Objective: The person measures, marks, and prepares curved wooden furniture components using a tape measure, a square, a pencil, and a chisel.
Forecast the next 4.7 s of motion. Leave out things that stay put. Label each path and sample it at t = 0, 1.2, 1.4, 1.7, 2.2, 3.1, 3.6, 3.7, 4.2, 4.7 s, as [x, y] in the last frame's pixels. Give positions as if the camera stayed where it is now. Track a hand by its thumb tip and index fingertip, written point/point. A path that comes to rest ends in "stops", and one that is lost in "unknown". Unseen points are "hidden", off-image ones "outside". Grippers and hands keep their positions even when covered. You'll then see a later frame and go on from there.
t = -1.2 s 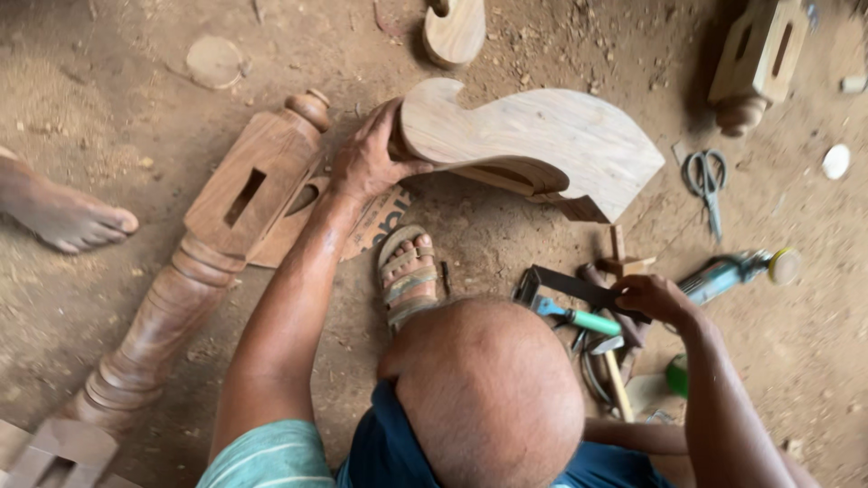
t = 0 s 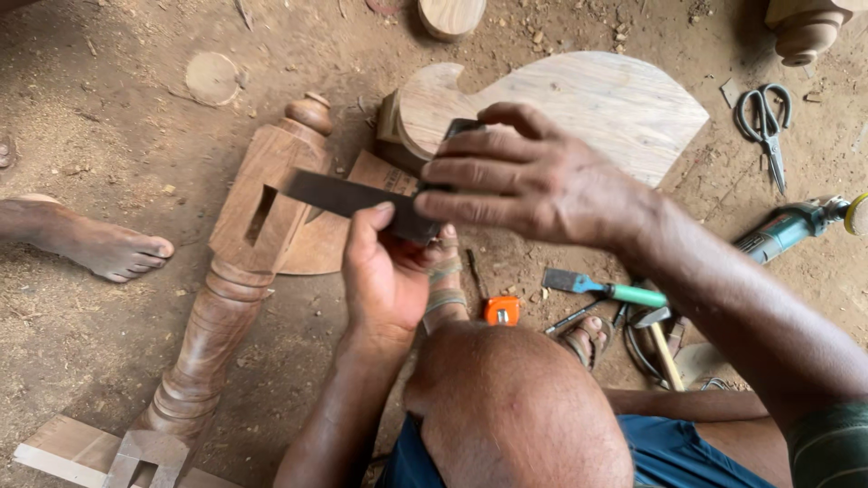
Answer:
black metal try square: [387, 206] [422, 164] [421, 167] [423, 169] [443, 155] [424, 164] [440, 148] stops
large pale curved wooden piece: [576, 111] [599, 87] [602, 91] [608, 91] stops
thin brown curved template: [336, 228] [336, 228] [344, 225] [351, 231] [369, 229] [378, 219] [367, 227] [366, 228] [374, 227] [392, 221]
left hand: [378, 210]/[396, 210] [409, 184]/[407, 166] [412, 186]/[407, 168] [417, 202]/[411, 183] [423, 199]/[408, 184] [427, 185]/[406, 181] [408, 218]/[416, 199] [406, 222]/[416, 202] [407, 229]/[415, 208] [471, 244]/[469, 248]
right hand: [475, 222]/[425, 197] [449, 152]/[427, 136] [448, 154]/[428, 139] [455, 150]/[432, 140] [452, 146]/[435, 136] [450, 156]/[427, 132] stops

